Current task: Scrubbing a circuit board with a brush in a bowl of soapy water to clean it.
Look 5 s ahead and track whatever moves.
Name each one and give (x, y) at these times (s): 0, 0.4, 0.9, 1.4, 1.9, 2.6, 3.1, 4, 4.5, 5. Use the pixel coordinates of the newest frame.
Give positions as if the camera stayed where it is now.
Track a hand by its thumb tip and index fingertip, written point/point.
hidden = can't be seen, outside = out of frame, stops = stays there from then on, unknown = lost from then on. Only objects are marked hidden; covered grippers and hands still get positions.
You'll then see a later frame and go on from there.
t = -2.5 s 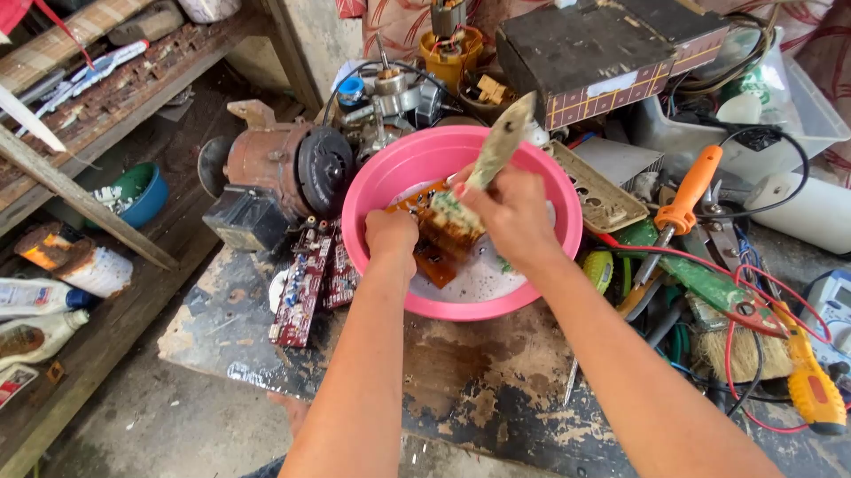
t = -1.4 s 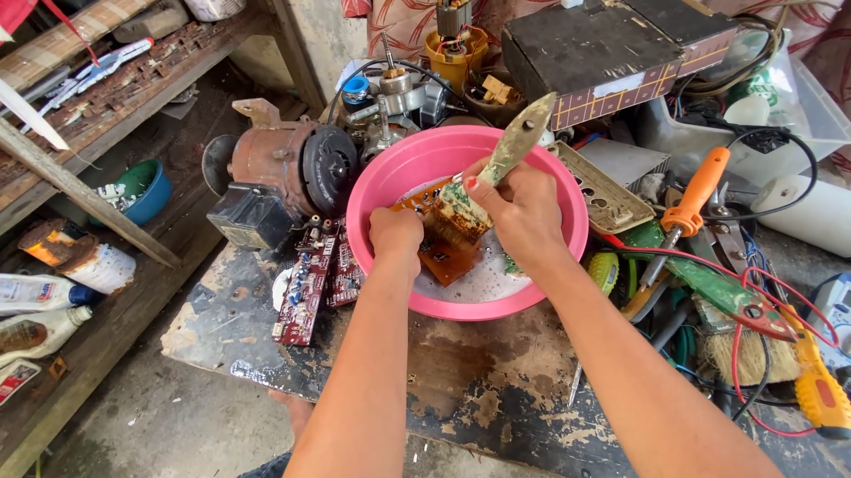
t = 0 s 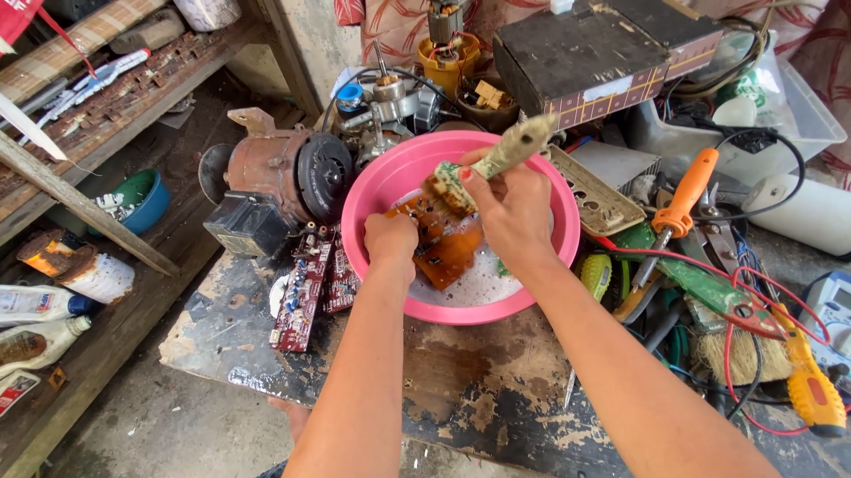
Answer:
worn paintbrush with pale green handle: (487, 166) (486, 172) (493, 171) (482, 173) (475, 178) (479, 169) (471, 181) (478, 171) (473, 179) (481, 170)
right hand: (467, 174)/(462, 167) (469, 181)/(466, 173) (480, 175)/(483, 184) (457, 186)/(453, 180) (449, 189)/(446, 177) (460, 195)/(460, 177) (445, 208)/(437, 191) (457, 199)/(456, 177) (442, 211)/(437, 189) (457, 199)/(461, 178)

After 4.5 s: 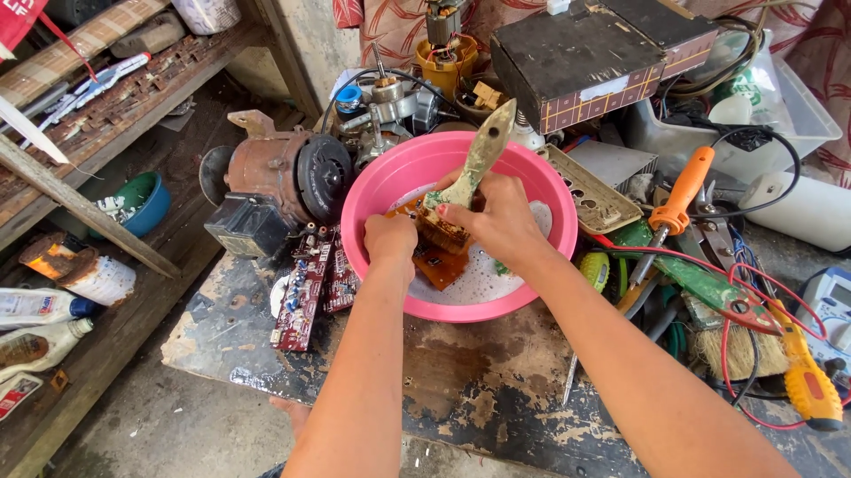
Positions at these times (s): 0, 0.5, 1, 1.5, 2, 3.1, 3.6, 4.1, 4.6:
worn paintbrush with pale green handle: (471, 178) (479, 169) (477, 175) (483, 173) (473, 178) (482, 177) (475, 170) (478, 171) (492, 166)
right hand: (440, 210)/(435, 188) (455, 198)/(459, 177) (446, 212)/(442, 188) (455, 206)/(451, 187) (444, 213)/(446, 201) (448, 215)/(449, 200) (443, 212)/(441, 193) (459, 205)/(471, 195) (468, 197)/(483, 181)

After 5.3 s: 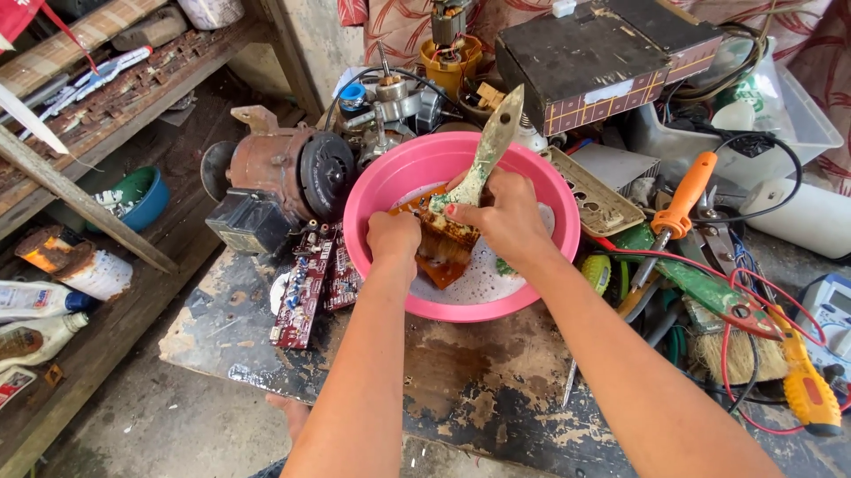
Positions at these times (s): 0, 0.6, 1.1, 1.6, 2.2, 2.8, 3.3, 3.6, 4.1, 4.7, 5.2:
right hand: (447, 209)/(459, 202) (472, 201)/(485, 193) (466, 204)/(467, 188) (459, 203)/(462, 190) (451, 213)/(458, 202) (466, 204)/(487, 198) (465, 205)/(486, 192) (461, 203)/(482, 198) (461, 208)/(475, 200) (446, 214)/(453, 195) (436, 222)/(454, 213)

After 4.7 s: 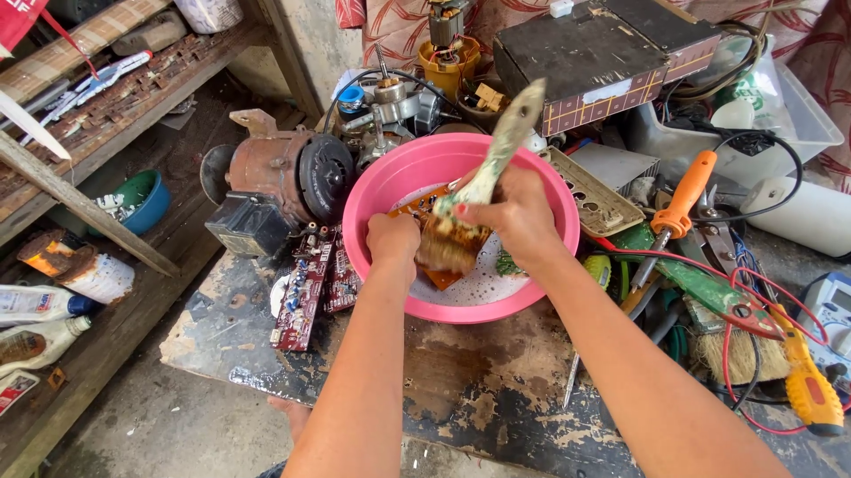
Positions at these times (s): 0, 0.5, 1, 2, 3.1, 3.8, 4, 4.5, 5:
right hand: (445, 216)/(451, 197) (435, 224)/(453, 215) (435, 221)/(454, 214) (458, 209)/(479, 201) (455, 201)/(475, 188) (452, 217)/(452, 199) (467, 199)/(489, 198) (453, 207)/(459, 192) (455, 213)/(459, 198)

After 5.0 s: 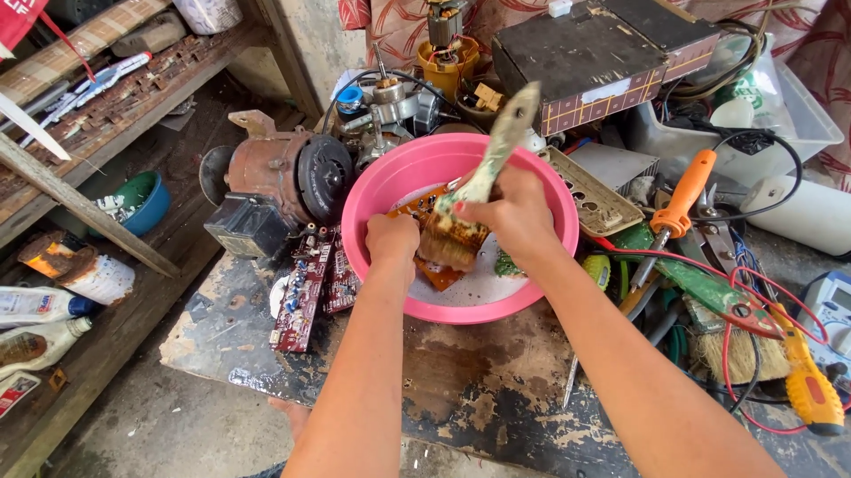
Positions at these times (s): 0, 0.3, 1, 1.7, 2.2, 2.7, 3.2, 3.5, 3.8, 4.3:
worn paintbrush with pale green handle: (485, 175) (513, 157) (481, 166) (508, 155) (487, 164) (477, 170) (476, 167) (505, 155) (490, 162) (498, 160)
right hand: (454, 213)/(457, 199) (479, 178)/(493, 163) (452, 196)/(475, 184) (475, 175)/(491, 179) (458, 192)/(472, 182) (444, 205)/(462, 206) (448, 199)/(469, 206) (476, 187)/(493, 188) (470, 189)/(487, 192) (470, 189)/(493, 178)

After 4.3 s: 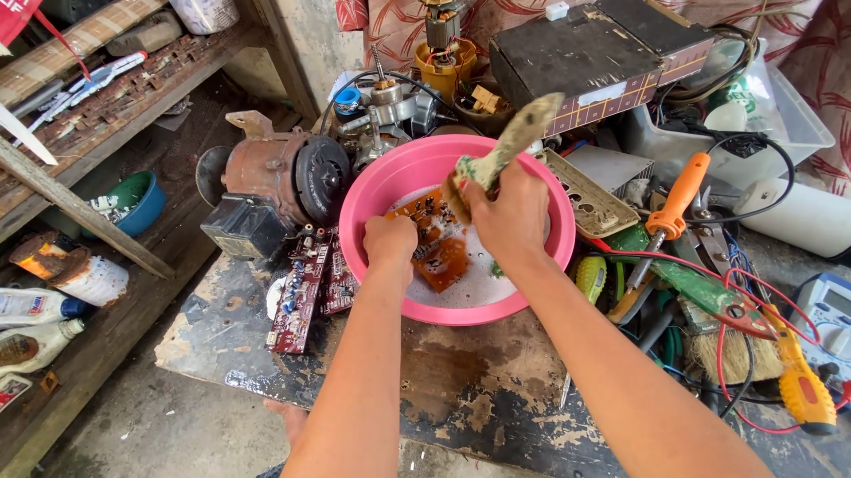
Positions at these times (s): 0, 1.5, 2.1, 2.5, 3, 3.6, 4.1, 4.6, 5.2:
worn paintbrush with pale green handle: (495, 162) (496, 160) (475, 171) (479, 171) (516, 158) (480, 168) (479, 169) (487, 164) (496, 161)
right hand: (467, 191)/(489, 180) (469, 193)/(481, 181) (453, 200)/(471, 206) (451, 209)/(466, 206) (491, 190)/(525, 172) (454, 200)/(478, 197) (454, 199)/(478, 198) (463, 194)/(482, 187) (463, 189)/(477, 186)

